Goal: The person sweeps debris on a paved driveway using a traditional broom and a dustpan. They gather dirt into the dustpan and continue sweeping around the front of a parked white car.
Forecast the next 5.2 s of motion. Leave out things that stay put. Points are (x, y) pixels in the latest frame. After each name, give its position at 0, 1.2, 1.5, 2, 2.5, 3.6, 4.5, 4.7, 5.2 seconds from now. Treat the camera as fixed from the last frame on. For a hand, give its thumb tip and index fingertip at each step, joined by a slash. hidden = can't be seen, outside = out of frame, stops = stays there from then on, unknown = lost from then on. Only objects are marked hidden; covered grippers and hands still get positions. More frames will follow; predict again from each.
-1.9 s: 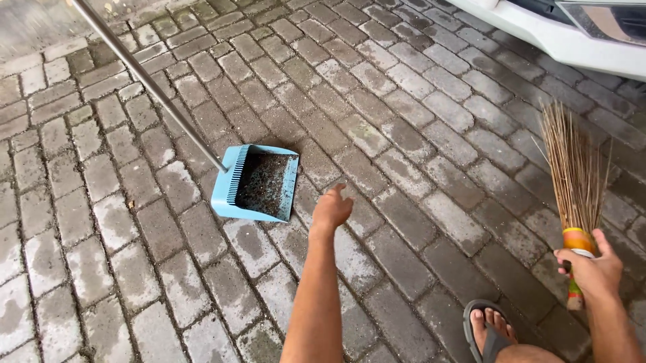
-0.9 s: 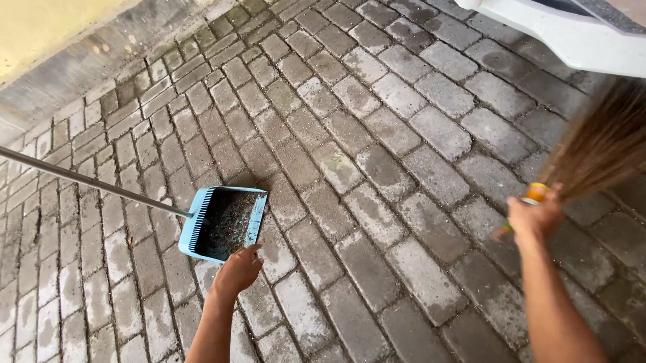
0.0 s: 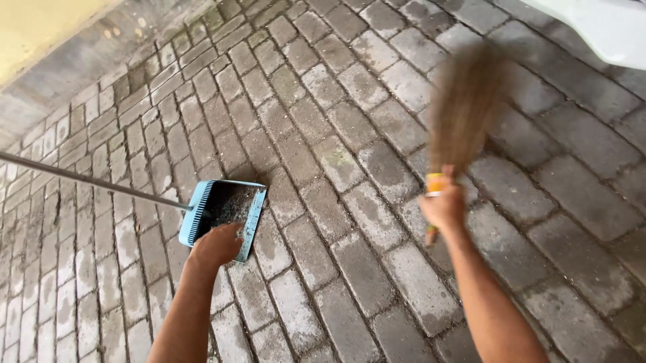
stick broom with orange band: (454, 139) (502, 178) (358, 193) (574, 168) (344, 141) (340, 161) (381, 200) (386, 210) (388, 208)
left hand: (240, 240)/(242, 227) (260, 229)/(263, 218) (257, 227)/(260, 217) (258, 229)/(260, 216) (260, 230)/(262, 221) (257, 224)/(260, 216) (251, 232)/(264, 223) (256, 229)/(270, 217) (238, 228)/(253, 219)
right hand: (425, 199)/(437, 177) (449, 240)/(484, 210) (383, 266)/(385, 223) (526, 234)/(576, 203) (366, 195)/(369, 158) (343, 234)/(361, 191) (372, 254)/(389, 240) (378, 266)/(393, 254) (382, 261)/(380, 253)

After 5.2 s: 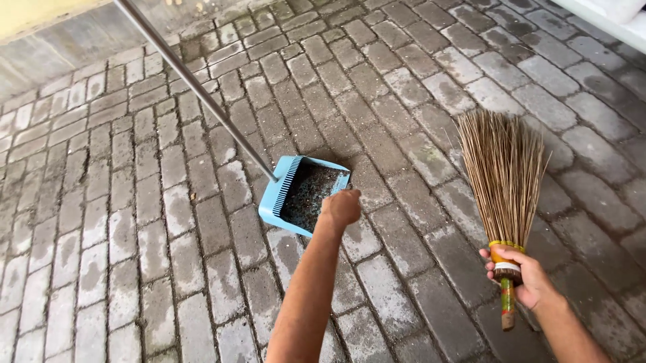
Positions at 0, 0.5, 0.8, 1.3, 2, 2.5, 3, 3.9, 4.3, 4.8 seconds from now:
stick broom with orange band: (506, 204) (500, 207) (497, 215) (481, 189) (386, 257) (394, 223) (444, 152) (409, 218) (484, 174) (376, 205)
blue long-handled dustpan: (305, 195) (305, 195) (306, 197) (281, 194) (156, 221) (157, 218) (195, 221) (277, 218) stops
left hand: (346, 203)/(356, 197) (249, 155)/(225, 146) (242, 132)/(241, 139) (158, 170)/(159, 166) outside outside outside (195, 183)/(194, 192) (203, 182)/(197, 193) (208, 186)/(198, 194)
right hand: (495, 253)/(488, 247) (485, 265)/(481, 258) (487, 262)/(492, 258) (487, 250)/(492, 247) (436, 262)/(435, 251) (444, 247)/(446, 238) (481, 192)/(498, 189) (428, 272)/(431, 260) (473, 232)/(484, 205) (418, 259)/(418, 228)

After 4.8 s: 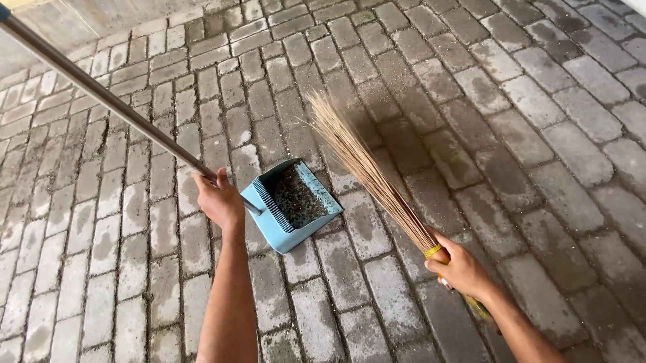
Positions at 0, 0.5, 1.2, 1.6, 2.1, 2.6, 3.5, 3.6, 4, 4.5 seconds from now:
stick broom with orange band: (392, 204) (487, 180) outside outside (580, 96) (645, 121) (455, 113) (437, 107) (529, 121) (475, 107)
left hand: (222, 169)/(211, 176) (227, 175)/(207, 173) (304, 169)/(291, 150) (351, 158)/(350, 136) (355, 173)/(352, 151) (335, 165)/(329, 153) (318, 166)/(312, 161) (320, 161)/(314, 158) (312, 162)/(308, 158) (315, 161)/(312, 158)
right hand: (431, 264)/(433, 232) (501, 249)/(523, 212) (615, 255)/outside (640, 227)/outside (557, 138)/(563, 119) (594, 153)/(621, 136) (471, 162)/(467, 135) (470, 158)/(463, 129) (499, 169)/(516, 149) (473, 165)/(484, 132)

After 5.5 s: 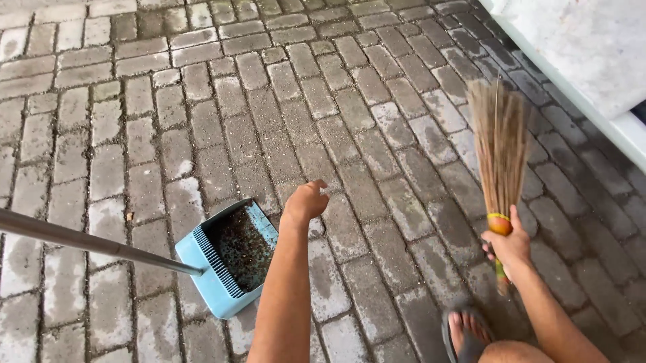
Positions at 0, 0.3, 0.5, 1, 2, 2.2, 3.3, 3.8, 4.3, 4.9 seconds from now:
stick broom with orange band: (499, 182) (543, 184) (563, 192) (498, 115) (502, 97) (519, 100) (409, 106) (364, 130) (482, 157) (407, 158)
left hand: (327, 196)/(327, 188) (306, 198)/(309, 188) (293, 198)/(292, 190) (294, 197)/(291, 188) (294, 191)/(286, 184) (284, 200)/(277, 193) (283, 183)/(278, 178) (280, 182)/(276, 176) stops
right hand: (483, 231)/(513, 205) (514, 229)/(552, 213) (532, 220)/(570, 212) (484, 151)/(492, 139) (492, 137)/(510, 114) (499, 132)/(518, 115) (425, 149)/(426, 124) (387, 171)/(385, 145) (470, 205)/(482, 192) (416, 218)/(428, 189)

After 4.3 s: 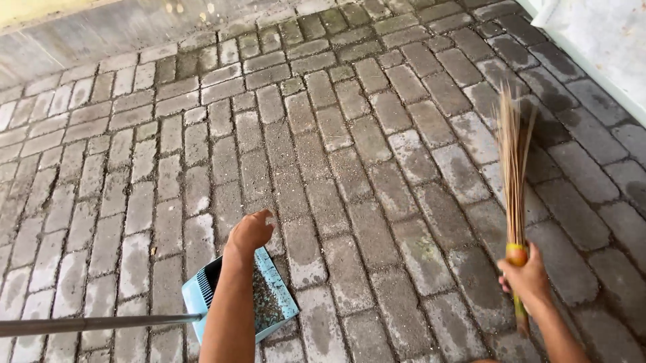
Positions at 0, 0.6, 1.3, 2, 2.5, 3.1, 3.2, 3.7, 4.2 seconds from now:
stick broom with orange band: (515, 205) (416, 206) (407, 200) (596, 232) (493, 129) (433, 131) (404, 153) (398, 158) (368, 168)
left hand: (271, 227)/(272, 216) (272, 230)/(275, 219) (278, 229)/(282, 219) (292, 225)/(294, 215) (287, 232)/(288, 224) (269, 244)/(269, 238) (264, 245)/(266, 239) (243, 253)/(254, 241) (183, 296)/(184, 324)
right hand: (496, 263)/(514, 246) (423, 278)/(441, 242) (424, 282)/(441, 240) (563, 282)/(601, 255) (473, 170)/(485, 153) (430, 178)/(441, 154) (416, 198)/(420, 171) (408, 204)/(417, 174) (394, 227)/(397, 197)

